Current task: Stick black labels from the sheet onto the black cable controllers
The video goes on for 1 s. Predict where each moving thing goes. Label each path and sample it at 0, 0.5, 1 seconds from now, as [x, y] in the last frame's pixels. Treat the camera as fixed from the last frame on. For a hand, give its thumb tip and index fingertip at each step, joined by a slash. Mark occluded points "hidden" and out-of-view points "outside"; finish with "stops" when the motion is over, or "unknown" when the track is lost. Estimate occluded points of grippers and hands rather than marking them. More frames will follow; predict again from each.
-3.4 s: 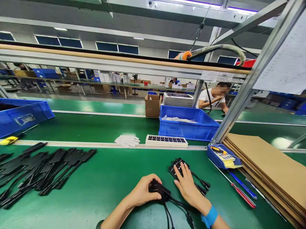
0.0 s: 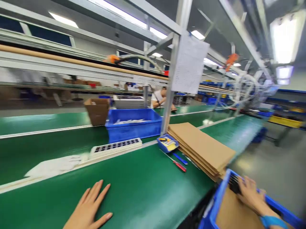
left hand: [109, 214]/[111, 186] [33, 225]/[20, 200] outside

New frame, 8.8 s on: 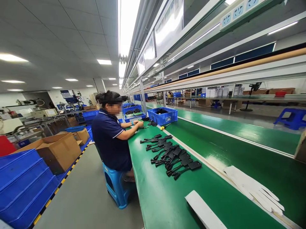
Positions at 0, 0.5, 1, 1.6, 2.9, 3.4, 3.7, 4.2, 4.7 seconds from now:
black cable controller: hidden hidden hidden [195, 163] [195, 163] [195, 163] [196, 166] outside outside

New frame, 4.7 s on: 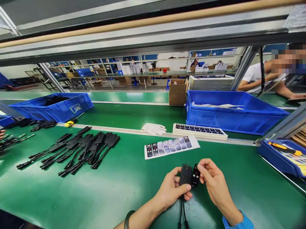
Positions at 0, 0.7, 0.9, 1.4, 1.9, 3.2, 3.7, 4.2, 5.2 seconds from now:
white sheet of black labels: [171, 147] [171, 147] [171, 147] [171, 147] [171, 147] [173, 151] [175, 154] [172, 151] [172, 151]
black cable controller: [185, 176] [190, 177] [190, 178] [191, 178] [188, 176] [226, 167] stops
black cable controller: hidden [114, 141] [114, 141] [114, 141] [114, 141] [114, 141] [114, 141] [117, 146] [189, 178]
black label: [196, 176] [191, 179] [191, 179] [192, 180] [187, 177] hidden hidden hidden [225, 166]
black label: [188, 142] [188, 142] [188, 142] [188, 142] [188, 142] [190, 151] [193, 154] [196, 158] [190, 178]
black label: [183, 143] [183, 143] [183, 143] [183, 143] [183, 143] [184, 150] stops
left hand: [194, 186]/[188, 173] [194, 191]/[191, 171] [194, 189]/[191, 171] [195, 190]/[192, 172] [185, 174]/[188, 173] [171, 163]/[170, 153] [172, 165]/[171, 153] [116, 151]/[116, 146] [192, 194]/[189, 173]
right hand: [198, 165]/[199, 166] [191, 168]/[192, 169] [191, 168]/[192, 170] [191, 168]/[193, 170] [186, 174]/[185, 163] [206, 153]/[201, 147] unknown

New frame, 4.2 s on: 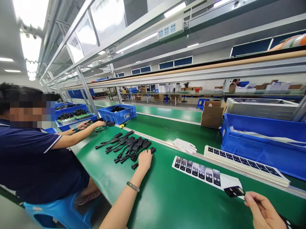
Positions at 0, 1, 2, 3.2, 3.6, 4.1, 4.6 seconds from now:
black cable controller: [151, 151] [223, 208] [225, 211] [217, 203] [230, 202] [272, 216] [297, 209]
black label: [234, 191] [226, 205] [227, 208] [217, 201] [230, 200] [270, 214] [280, 213]
left hand: [151, 155]/[151, 151] [227, 227]/[223, 203] [231, 227]/[226, 207] [220, 201]/[217, 202] [213, 191]/[216, 191] [208, 189]/[208, 185] [201, 192]/[200, 178]
right hand: [246, 196]/[245, 195] [229, 197]/[232, 202] [227, 199]/[231, 205] [220, 204]/[214, 188] [233, 213]/[226, 187] [281, 228]/[272, 205] [296, 211]/[293, 200]

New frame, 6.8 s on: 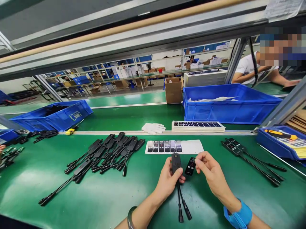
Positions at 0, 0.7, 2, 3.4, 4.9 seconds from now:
black cable controller: [176, 165] [187, 169] [188, 170] [191, 159] [225, 150]
black label: [190, 167] [188, 169] [190, 171] [190, 158] [224, 149]
left hand: [185, 168]/[178, 162] [194, 185]/[190, 169] [195, 183]/[190, 172] [183, 168]/[184, 159] [168, 162]/[169, 154]
right hand: [196, 158]/[198, 162] [189, 162]/[193, 165] [190, 162]/[194, 160] [191, 162]/[189, 153] [229, 152]/[233, 149]

